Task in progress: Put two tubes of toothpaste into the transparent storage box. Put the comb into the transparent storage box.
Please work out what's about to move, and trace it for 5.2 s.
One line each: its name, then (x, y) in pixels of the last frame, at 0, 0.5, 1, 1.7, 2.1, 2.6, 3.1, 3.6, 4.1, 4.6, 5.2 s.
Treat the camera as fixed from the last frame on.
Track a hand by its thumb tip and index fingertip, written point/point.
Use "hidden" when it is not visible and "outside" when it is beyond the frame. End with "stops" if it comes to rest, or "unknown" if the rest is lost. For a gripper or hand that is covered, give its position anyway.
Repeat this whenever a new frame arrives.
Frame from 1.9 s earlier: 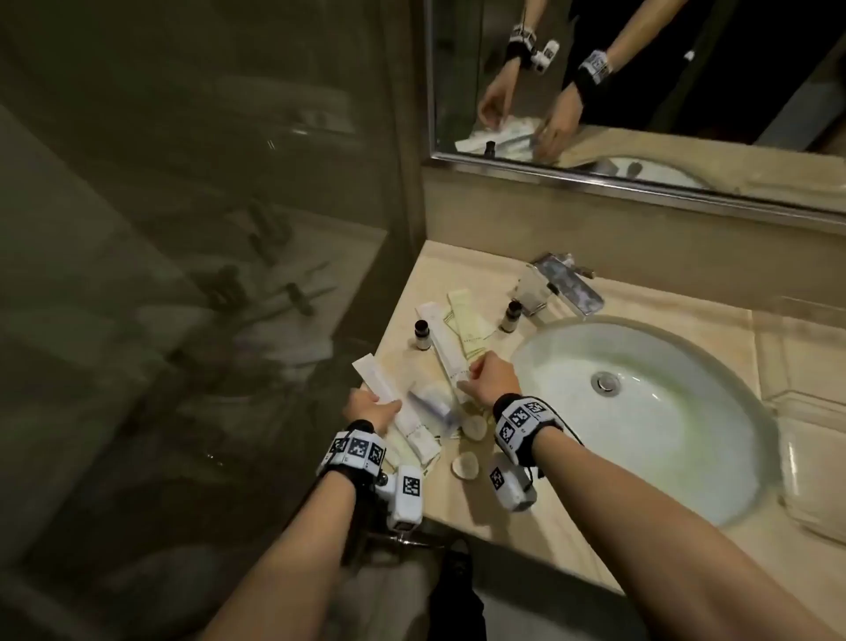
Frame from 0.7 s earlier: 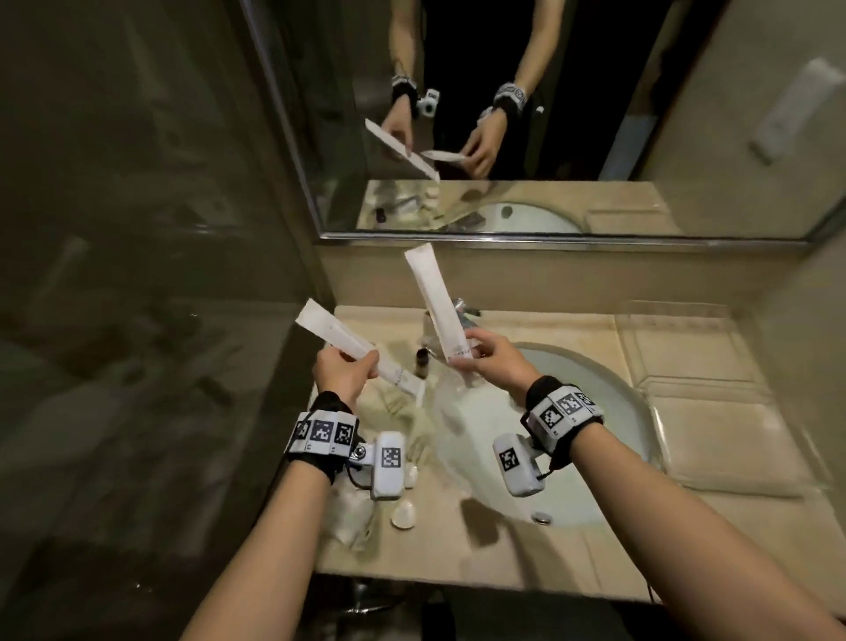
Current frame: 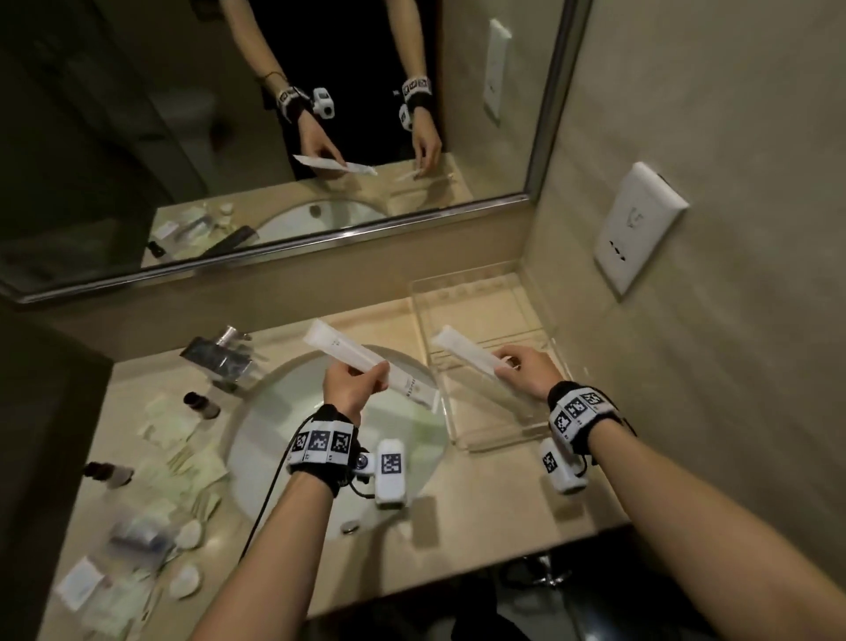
long white toothpaste packet: (373, 365) (384, 379) (438, 369) (498, 420) (505, 421) (501, 422) (511, 418) stops
long white toothpaste packet: (478, 357) (494, 411) (502, 413) hidden hidden hidden hidden hidden hidden hidden hidden
long pale yellow comb packet: (164, 478) (164, 478) (164, 478) (164, 478) (164, 478) (164, 478) (164, 478) (164, 478) (148, 484) (136, 468) (49, 483)
left hand: (386, 368)/(379, 364) (395, 372)/(394, 377) (441, 360)/(441, 364) (474, 417)/(471, 401) (470, 421)/(476, 407) (466, 417)/(471, 403) (335, 432)/(332, 424) (152, 545)/(152, 539) (109, 541)/(117, 533) (127, 478)/(129, 483) (53, 491)/(62, 490)
right hand: (498, 371)/(491, 364) (516, 405)/(504, 399) (485, 349)/(483, 348) (540, 408)/(531, 402) (548, 404)/(539, 395) (542, 394)/(538, 389) (376, 381)/(377, 377) (207, 470)/(210, 466) (175, 508)/(187, 478) (151, 482)/(163, 472) (159, 460)/(193, 422)

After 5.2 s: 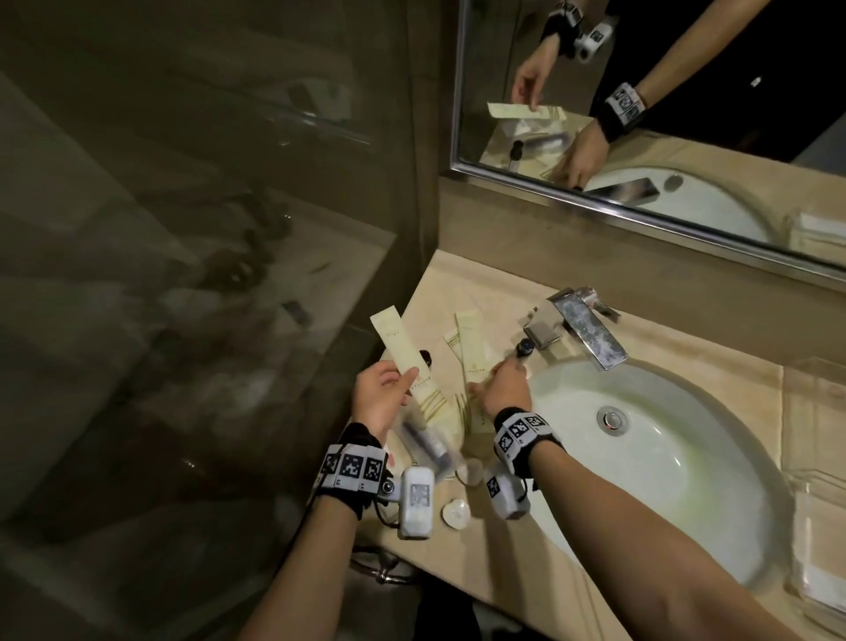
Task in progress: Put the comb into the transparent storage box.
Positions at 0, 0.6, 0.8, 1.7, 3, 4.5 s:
long pale yellow comb packet: (407, 359) (462, 339) (564, 332) (830, 490) outside outside
long pale yellow comb packet: (473, 352) (517, 307) (638, 315) outside outside hidden
left hand: (414, 372)/(413, 372) (468, 345)/(461, 349) (571, 343)/(568, 340) outside/(828, 495) outside (812, 489)/(808, 493)
right hand: (469, 384)/(505, 363) (522, 349)/(532, 347) (652, 361)/(659, 360) outside outside outside

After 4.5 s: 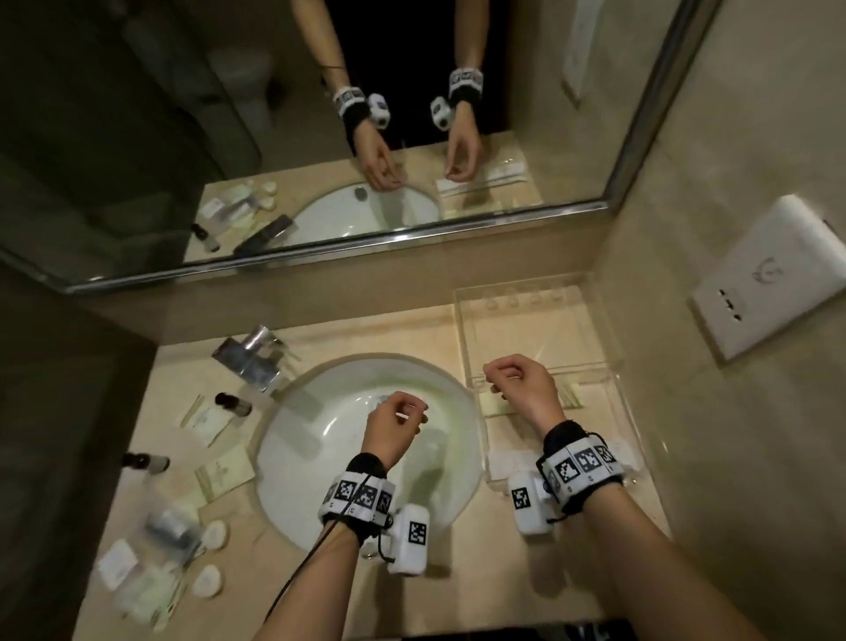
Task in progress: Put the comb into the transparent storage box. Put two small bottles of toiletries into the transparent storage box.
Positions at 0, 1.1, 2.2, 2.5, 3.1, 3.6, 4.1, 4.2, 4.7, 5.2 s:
small dark bottle with white label: (147, 463) (147, 463) (180, 382) (300, 366) (480, 392) (527, 413) (544, 420) (545, 418) (574, 413) (592, 416)
small dark bottle with white label: (234, 404) (234, 404) (225, 369) (346, 357) (524, 387) (586, 416) (597, 413) (600, 411) (608, 409) (610, 413)
left hand: (420, 404)/(422, 408) (134, 492)/(112, 489) (157, 384)/(169, 373) (294, 385)/(292, 361) (496, 400)/(481, 384) (535, 420)/(530, 410) (551, 428)/(542, 415) (552, 427)/(541, 414) (587, 418)/(566, 407) (595, 421)/(582, 411)
right hand: (488, 369)/(490, 370) (213, 438)/(223, 418) (209, 378)/(216, 354) (327, 370)/(338, 348) (518, 407)/(529, 370) (572, 427)/(578, 420) (594, 423)/(614, 414) (591, 420)/(613, 414) (605, 425)/(615, 411) (614, 441)/(620, 416)

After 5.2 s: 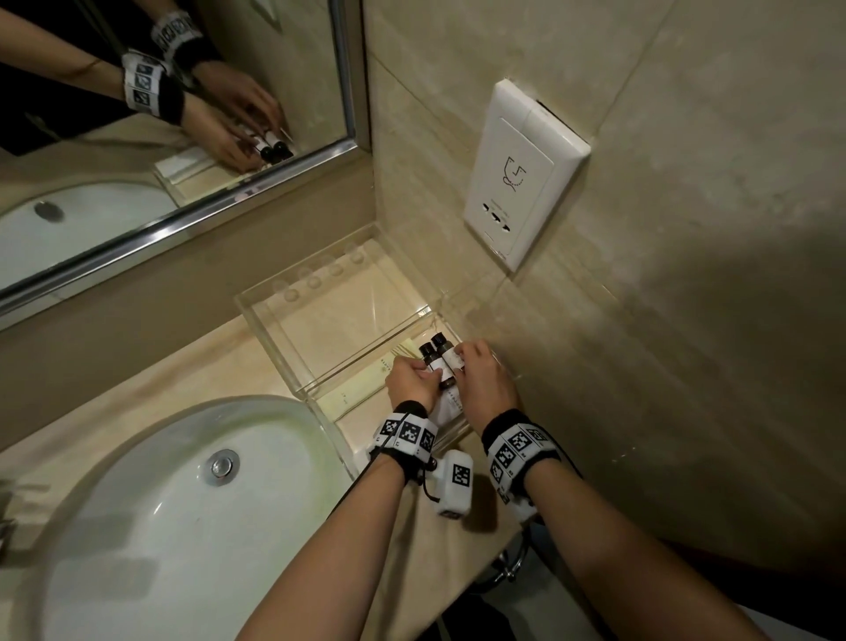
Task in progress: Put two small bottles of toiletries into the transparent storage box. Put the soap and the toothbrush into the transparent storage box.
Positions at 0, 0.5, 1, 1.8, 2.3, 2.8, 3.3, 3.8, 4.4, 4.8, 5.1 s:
small white soap packet: outside outside outside outside outside outside outside outside outside (204, 466) (307, 441)
translucent toothbrush packet: outside outside outside outside outside outside outside outside outside (294, 442) (385, 418)
left hand: (439, 369)/(425, 366) (448, 369)/(426, 365) (446, 368)/(423, 363) (340, 412)/(331, 414) outside outside outside outside outside (189, 499)/(173, 493) (306, 463)/(290, 459)
right hand: (463, 379)/(458, 353) (465, 377)/(459, 354) (466, 374)/(460, 351) (382, 381)/(374, 371) (95, 612)/(87, 615) outside outside outside outside (304, 431)/(311, 424) (391, 412)/(393, 399)

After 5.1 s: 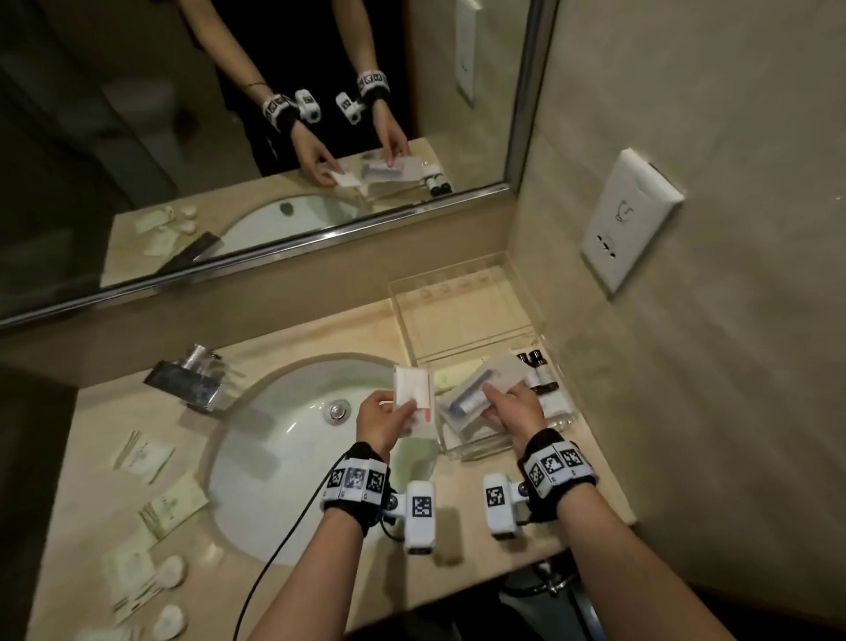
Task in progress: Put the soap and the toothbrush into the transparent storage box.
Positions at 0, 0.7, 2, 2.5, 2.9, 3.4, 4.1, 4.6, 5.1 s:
small white soap packet: (414, 395) (411, 396) (503, 382) (488, 387) (480, 386) (485, 395) stops
translucent toothbrush packet: (478, 391) (477, 398) (460, 401) stops
left hand: (413, 404)/(402, 399) (410, 403)/(398, 400) (448, 392)/(453, 391) (456, 399)/(460, 392) (456, 404)/(463, 389) (456, 403)/(466, 389) (451, 407)/(465, 396) (360, 412)/(367, 410) (180, 542)/(191, 536)
right hand: (484, 392)/(487, 384) (480, 403)/(491, 402) (516, 369)/(522, 371) (515, 385)/(537, 367) (481, 392)/(487, 358) (497, 398)/(491, 367) (503, 402)/(497, 374) (415, 376)/(410, 371) (244, 476)/(241, 476)

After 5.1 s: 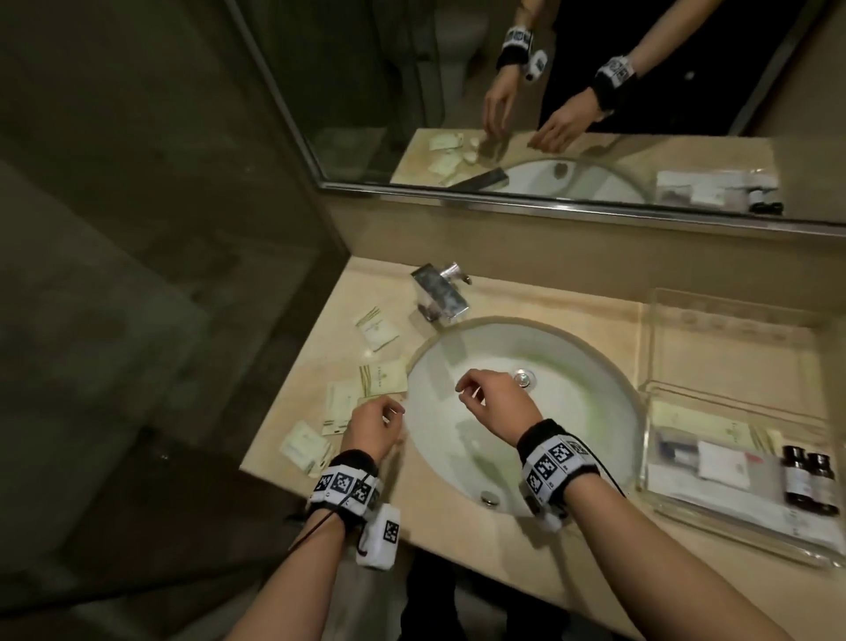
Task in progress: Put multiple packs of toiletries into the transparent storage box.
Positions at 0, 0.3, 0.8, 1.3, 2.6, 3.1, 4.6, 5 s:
pale yellow striped sachet: (383, 378) (383, 378) (379, 377) (395, 350) (693, 421) (703, 423) hidden hidden
pale yellow striped sachet: (342, 404) (342, 404) (343, 402) (341, 355) (623, 402) (661, 403) (705, 416) (705, 416)
left hand: (398, 414)/(405, 414) (336, 409)/(342, 408) (346, 410)/(320, 388) (347, 359)/(339, 354) (606, 396)/(606, 375) (641, 396)/(641, 375) (631, 410)/(633, 405) (428, 411)/(429, 408)
right hand: (463, 395)/(459, 393) (392, 388)/(393, 387) (375, 387)/(381, 358) (393, 359)/(397, 349) (709, 426)/(724, 427) (720, 391)/(729, 399) (693, 395)/(704, 398) (493, 384)/(492, 378)

